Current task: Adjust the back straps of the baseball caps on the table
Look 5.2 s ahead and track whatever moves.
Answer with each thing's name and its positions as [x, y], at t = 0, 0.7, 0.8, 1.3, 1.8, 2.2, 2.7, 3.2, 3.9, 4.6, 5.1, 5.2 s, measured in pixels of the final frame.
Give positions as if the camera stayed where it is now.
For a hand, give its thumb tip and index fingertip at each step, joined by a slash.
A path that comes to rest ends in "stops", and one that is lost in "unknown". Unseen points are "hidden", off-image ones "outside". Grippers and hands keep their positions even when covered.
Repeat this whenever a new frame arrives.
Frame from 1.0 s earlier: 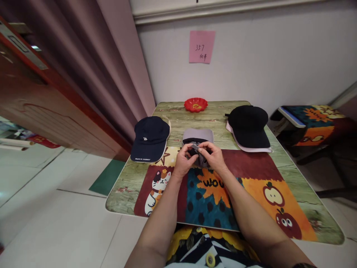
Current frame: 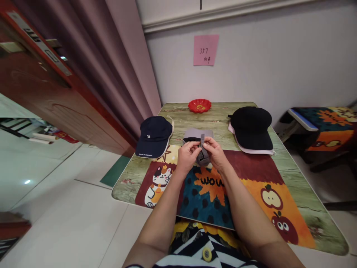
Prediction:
left hand: [201, 148]/[202, 144] [207, 148]/[206, 140] [207, 148]/[206, 140] [205, 148]/[207, 142] [202, 151]/[203, 144] [199, 149]/[200, 146] [201, 152]/[201, 150] [200, 152]/[202, 149] [203, 153]/[204, 150] [201, 151]/[203, 147] [199, 152]/[197, 152] [199, 152]/[197, 153]
right hand: [203, 145]/[202, 141] [210, 140]/[211, 141] [212, 139]/[211, 141] [210, 139]/[212, 141] [206, 142]/[207, 142] [206, 143]/[206, 144] [206, 143]/[206, 148] [205, 146]/[207, 152] [206, 149]/[208, 153] [202, 149]/[204, 151] [200, 151]/[201, 152] [199, 152]/[201, 152]

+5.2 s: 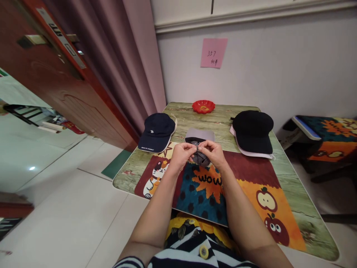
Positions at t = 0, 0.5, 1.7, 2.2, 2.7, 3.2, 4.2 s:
left hand: [199, 149]/[196, 150] [194, 149]/[194, 150] [193, 147]/[190, 140] [188, 148]/[190, 144] [190, 150]/[188, 138] [188, 146]/[185, 137] [195, 147]/[192, 148]
right hand: [199, 148]/[201, 150] [195, 153]/[193, 147] [198, 148]/[199, 147] [202, 145]/[202, 151] [198, 150]/[199, 151] [210, 140]/[202, 142] [197, 150]/[198, 146]

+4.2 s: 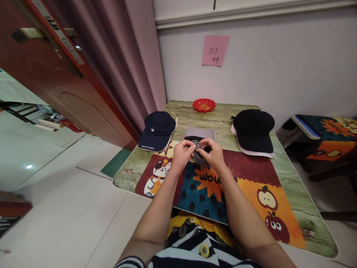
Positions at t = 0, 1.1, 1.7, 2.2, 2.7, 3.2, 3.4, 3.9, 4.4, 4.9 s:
left hand: [196, 145]/[194, 147] [197, 148]/[200, 144] [198, 149]/[200, 145] [198, 148]/[198, 144] [199, 149]/[201, 146] [201, 151]/[199, 146] [200, 150]/[198, 146] [198, 148]/[195, 145] [194, 145]/[192, 142] [190, 145]/[187, 139]
right hand: [198, 149]/[199, 145] [201, 146]/[199, 148] [201, 146]/[199, 147] [200, 145]/[199, 145] [203, 146]/[203, 148] [203, 145]/[202, 148] [202, 145]/[201, 148] [207, 141]/[203, 144] [204, 148]/[207, 152] [217, 141]/[216, 145]

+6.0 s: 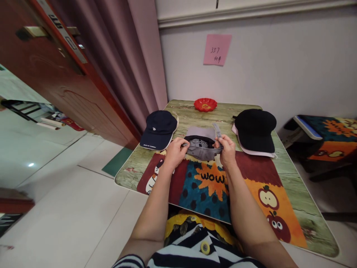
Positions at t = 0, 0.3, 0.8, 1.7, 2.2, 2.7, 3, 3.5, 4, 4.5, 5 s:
left hand: [189, 146]/[190, 146] [190, 145]/[188, 144] [183, 139]/[181, 141] [200, 147]/[196, 145] [201, 147]/[199, 146] [202, 149]/[203, 145] [201, 146]/[198, 141] [203, 146]/[201, 142] [202, 147]/[201, 142] [201, 149]/[200, 145] [201, 149]/[199, 142]
right hand: [219, 138]/[217, 140] [221, 136]/[218, 139] [222, 136]/[221, 134] [203, 145]/[202, 147] [202, 145]/[203, 148] [204, 143]/[205, 148] [206, 141]/[206, 145] [204, 142]/[206, 147] [203, 144]/[205, 149] stops

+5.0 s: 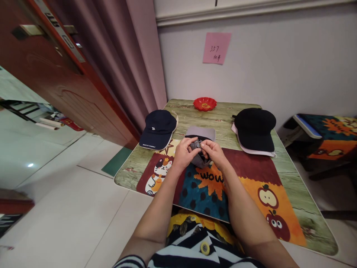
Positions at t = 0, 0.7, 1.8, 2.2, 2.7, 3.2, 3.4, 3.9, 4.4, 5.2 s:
left hand: [200, 148]/[198, 141] [199, 145]/[196, 149] [192, 140]/[195, 141] [198, 152]/[198, 149] [199, 150]/[197, 148] [201, 149]/[199, 146] [203, 151]/[199, 146] [200, 150]/[200, 146] stops
right hand: [200, 143]/[203, 149] [196, 151]/[196, 144] [201, 146]/[201, 149] [202, 144]/[203, 150] [203, 144]/[205, 147] [206, 141]/[208, 142] [207, 140]/[208, 142] [204, 144]/[207, 146] [205, 146]/[208, 147] [201, 148]/[203, 149]

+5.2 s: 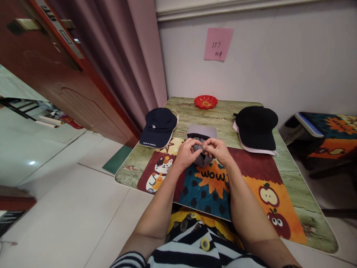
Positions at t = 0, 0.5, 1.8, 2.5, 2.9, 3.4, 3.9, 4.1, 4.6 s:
left hand: [201, 150]/[202, 146] [199, 148]/[200, 144] [198, 145]/[195, 148] [188, 146]/[187, 147] [187, 146]/[188, 144] [194, 145]/[196, 145] [193, 144]/[191, 145] [194, 145]/[192, 147] [200, 149]/[200, 144]
right hand: [203, 146]/[204, 148] [200, 147]/[202, 143] [198, 148]/[200, 143] [197, 150]/[197, 142] [198, 151]/[197, 147] [198, 149]/[197, 142] [204, 144]/[209, 152] [207, 142]/[211, 151] [200, 147]/[201, 151]

